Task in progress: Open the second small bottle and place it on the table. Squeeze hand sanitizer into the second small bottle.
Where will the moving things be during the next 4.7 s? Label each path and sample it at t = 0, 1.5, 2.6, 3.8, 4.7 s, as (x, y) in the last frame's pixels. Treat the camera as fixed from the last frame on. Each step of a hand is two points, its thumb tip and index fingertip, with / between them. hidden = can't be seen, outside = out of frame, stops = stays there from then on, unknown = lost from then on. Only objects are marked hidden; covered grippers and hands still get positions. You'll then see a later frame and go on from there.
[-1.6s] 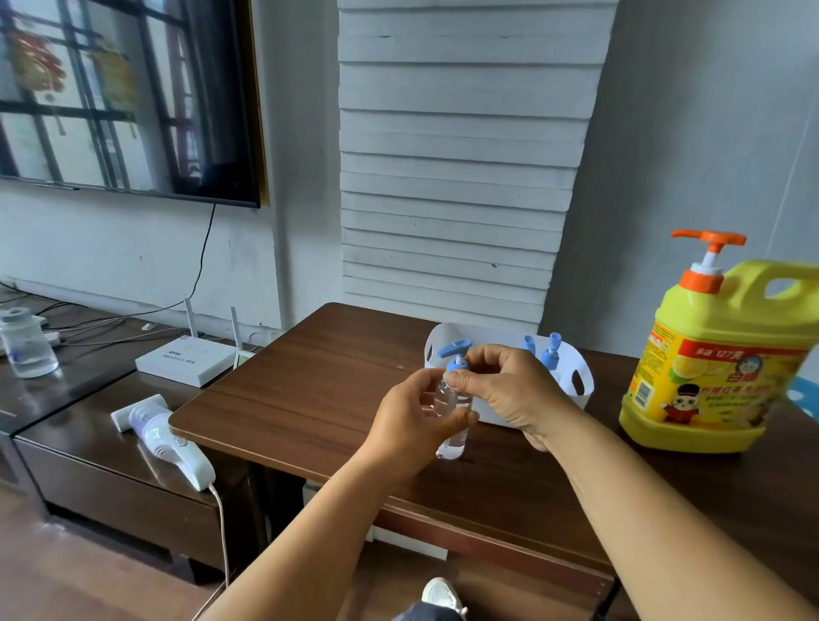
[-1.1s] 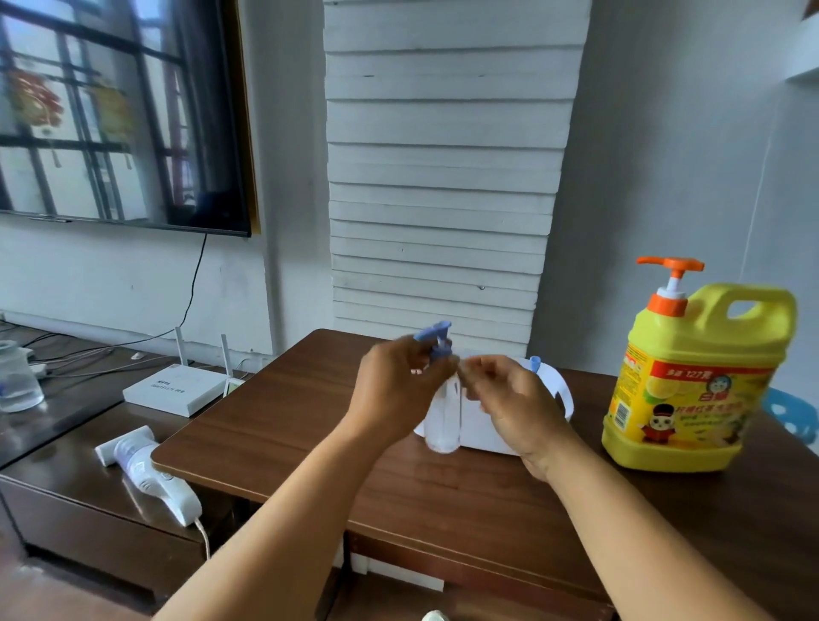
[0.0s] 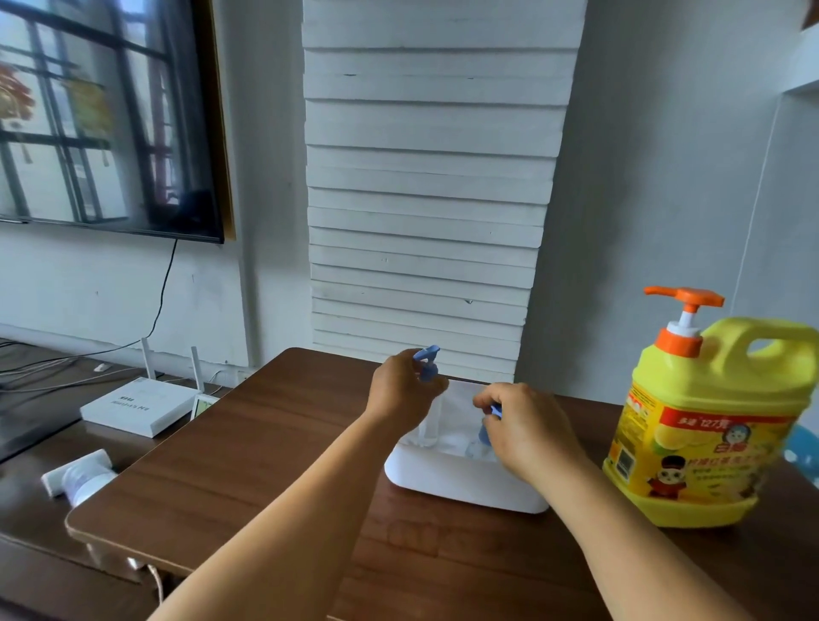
small clear bottle: (481, 447) (487, 412) (494, 425) (571, 412) (614, 352)
blue pump head: (493, 415) (491, 365) (503, 365) (519, 530) (517, 526)
left hand: (439, 375)/(437, 355) (487, 361)/(506, 390) (513, 375)/(516, 395) (522, 489)/(523, 481) (617, 373)/(612, 346)
right hand: (490, 404)/(474, 386) (465, 413)/(476, 400) (475, 421)/(487, 398) (558, 415)/(576, 384) (686, 289)/(676, 266)

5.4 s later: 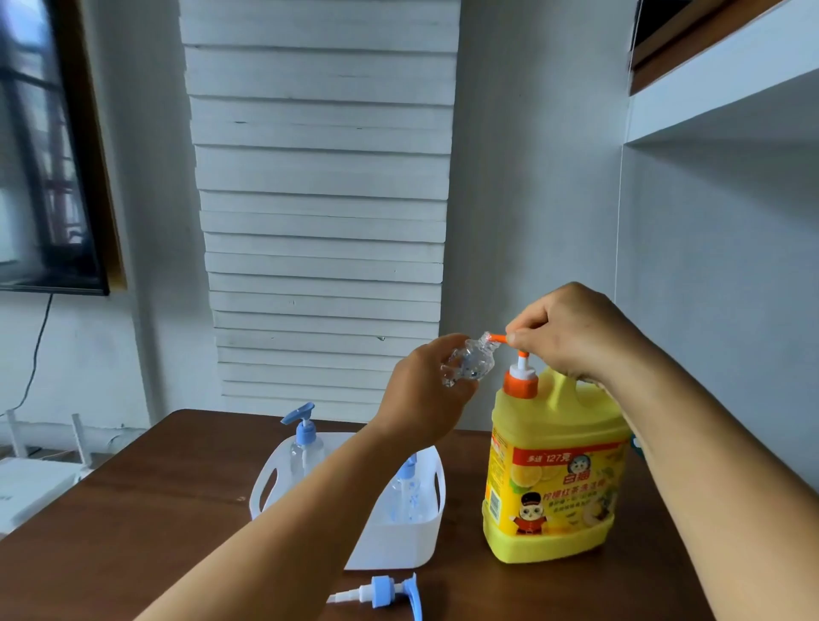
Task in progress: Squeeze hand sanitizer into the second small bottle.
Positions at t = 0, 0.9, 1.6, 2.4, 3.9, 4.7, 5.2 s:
small clear bottle: (470, 362) (469, 371) (473, 364) (468, 374) (466, 370) (466, 375) (465, 378)
left hand: (475, 374)/(474, 339) (476, 384)/(475, 349) (478, 376)/(477, 338) (473, 389)/(474, 355) (472, 384)/(477, 364) (473, 389)/(478, 362) (472, 396)/(477, 360)
right hand: (516, 332)/(519, 338) (509, 348)/(501, 348) (513, 342)/(508, 339) (507, 359)/(501, 351) (507, 355)/(500, 349) (506, 360)/(499, 353) (506, 365)/(499, 358)

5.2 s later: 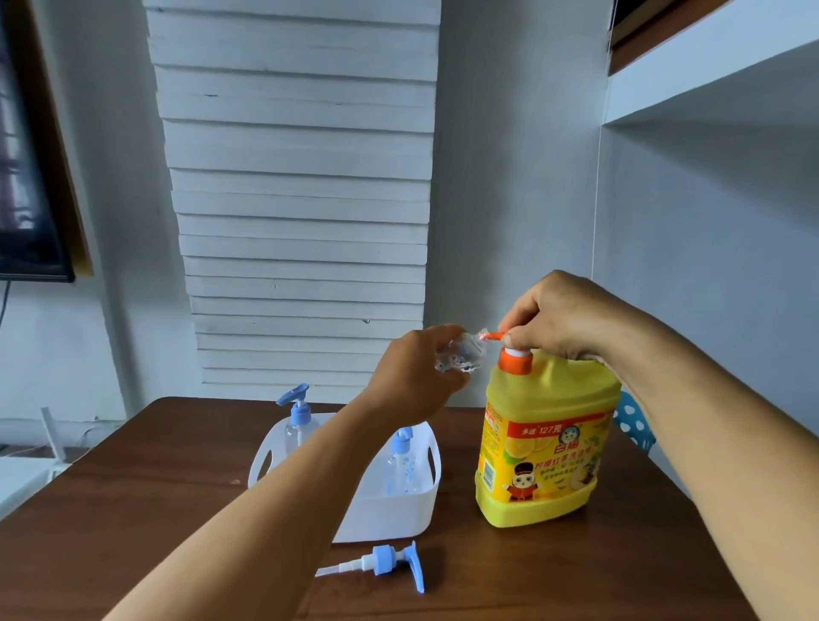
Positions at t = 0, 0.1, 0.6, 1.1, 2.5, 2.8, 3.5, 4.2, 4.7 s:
right hand: (500, 339)/(492, 333) (502, 331)/(493, 327) (501, 336)/(491, 334) (505, 337)/(496, 333) (501, 334)/(490, 331) (504, 319)/(497, 319) (506, 326)/(497, 321) (505, 332)/(497, 328) (505, 309)/(493, 312)

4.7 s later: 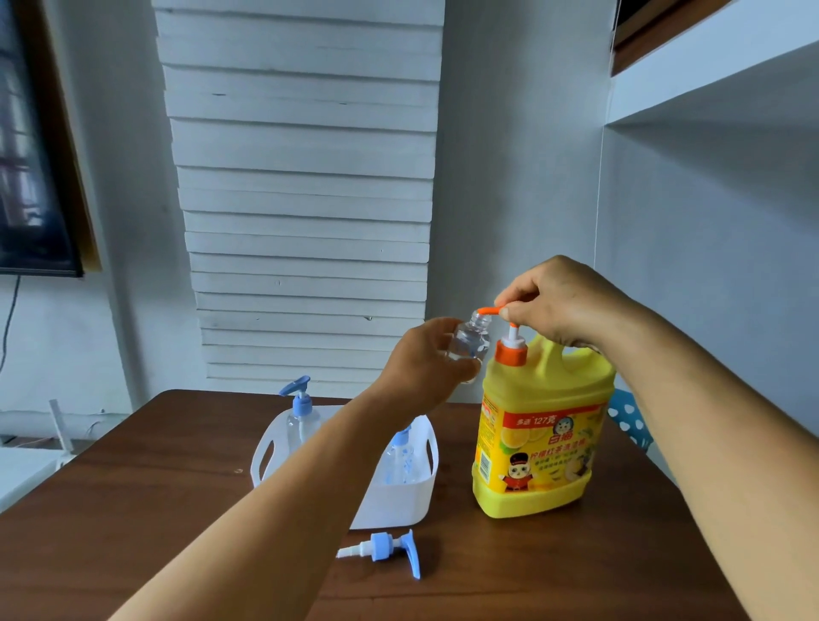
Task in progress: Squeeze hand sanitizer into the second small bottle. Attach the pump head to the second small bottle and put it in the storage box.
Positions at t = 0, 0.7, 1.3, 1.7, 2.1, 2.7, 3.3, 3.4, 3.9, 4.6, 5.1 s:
small clear bottle: (468, 343) (459, 356) (356, 422) (309, 518) (302, 540) (307, 545) (318, 547) stops
blue pump head: (386, 545) (386, 545) (386, 545) (383, 552) (380, 537) (377, 467) (326, 495) stops
left hand: (476, 365)/(476, 335) (475, 381)/(458, 346) (370, 443)/(357, 407) (327, 542)/(303, 493) (318, 562)/(299, 514) (321, 563)/(305, 514) (327, 561)/(315, 512) (327, 561)/(317, 510) (335, 541)/(330, 510) (330, 547)/(333, 517) (330, 546)/(333, 510)
right hand: (502, 304)/(491, 307) (506, 298)/(497, 306) (387, 390)/(386, 364) (357, 530)/(349, 511) (371, 547)/(365, 529) (358, 487)/(347, 469) (310, 521)/(306, 462) (319, 524)/(314, 464) (302, 514)/(312, 503) (298, 518)/(318, 519) (308, 515)/(304, 505)

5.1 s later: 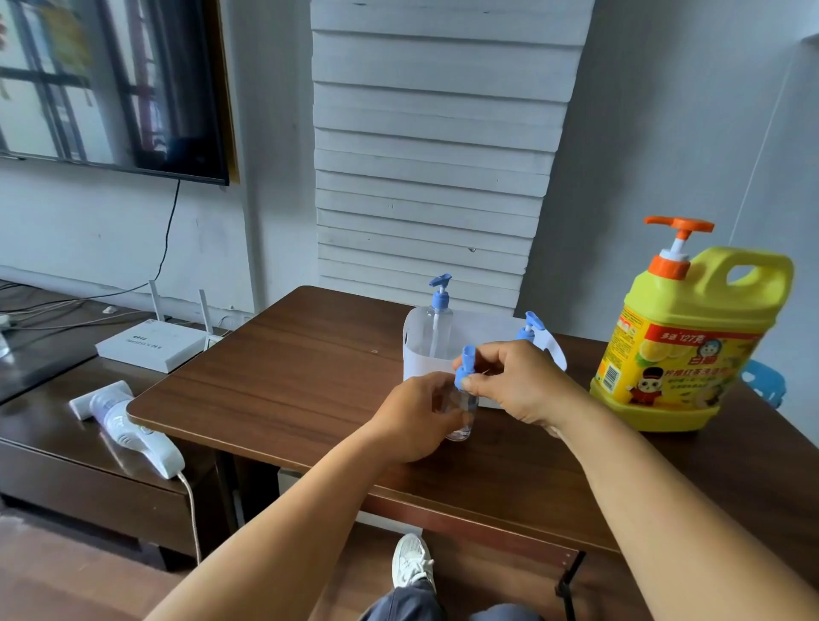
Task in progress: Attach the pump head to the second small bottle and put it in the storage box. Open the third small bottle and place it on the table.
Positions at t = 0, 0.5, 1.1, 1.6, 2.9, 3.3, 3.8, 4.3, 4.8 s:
small clear bottle: (459, 414) (459, 413) (459, 414) (459, 415) (460, 414) (460, 414) (463, 418) (495, 332) (474, 352)
blue pump head: (466, 368) (463, 364) (467, 368) (468, 366) (471, 370) (471, 369) (473, 374) (503, 290) (486, 321)
left hand: (468, 410)/(469, 386) (467, 410)/(470, 390) (468, 411)/(470, 385) (470, 409)/(471, 393) (471, 410)/(470, 393) (471, 411)/(475, 390) (469, 366)/(487, 359) (485, 287)/(514, 284) (467, 318)/(493, 301)
right hand: (457, 379)/(452, 372) (446, 377)/(468, 374) (458, 375)/(450, 365) (449, 377)/(470, 378) (448, 377)/(453, 367) (450, 377)/(458, 368) (495, 383)/(481, 358) (544, 318)/(539, 290) (531, 317)/(529, 310)

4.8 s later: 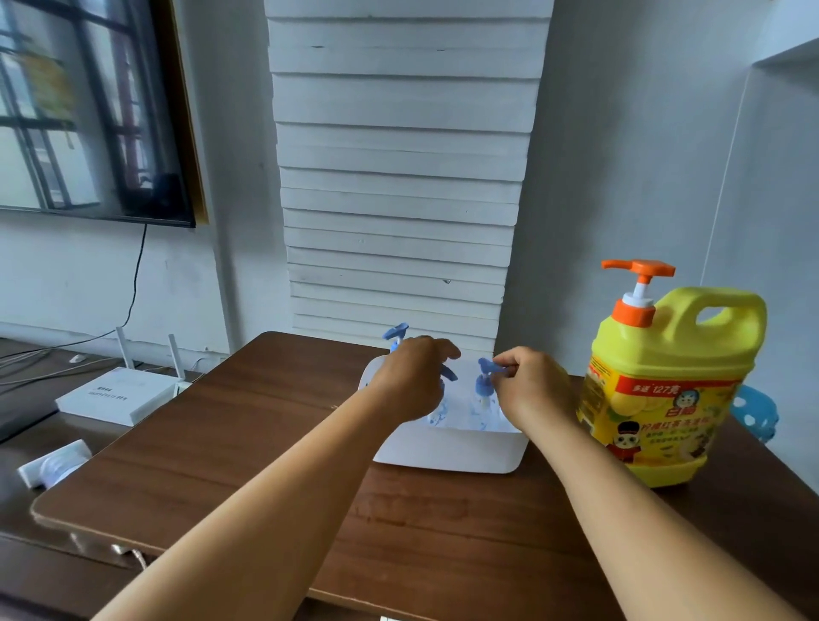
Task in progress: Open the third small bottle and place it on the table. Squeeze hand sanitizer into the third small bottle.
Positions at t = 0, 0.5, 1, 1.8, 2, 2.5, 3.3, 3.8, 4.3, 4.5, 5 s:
small clear bottle: (484, 408) (507, 368) (505, 395) (554, 377) (571, 369) (539, 399) (564, 312) (582, 290) stops
blue pump head: (486, 378) (504, 310) (510, 331) (496, 342) (501, 443) (476, 501) (471, 495) stops
left hand: (426, 372)/(455, 349) (503, 321)/(505, 323) (530, 344)/(494, 327) (486, 341)/(498, 347) (486, 437)/(493, 433) (477, 485)/(480, 472) (576, 322)/(561, 293) (595, 300)/(587, 288) (584, 299)/(580, 289) (588, 291)/(583, 277) (592, 290)/(589, 258)
right hand: (497, 366)/(496, 356) (518, 312)/(512, 282) (478, 389)/(502, 378) (533, 374)/(558, 369) (558, 368)/(584, 353) (522, 406)/(539, 384) (615, 265)/(611, 247) (646, 253)/(633, 271) (624, 267)/(617, 269) (629, 257)/(621, 265) (629, 259)/(624, 269)

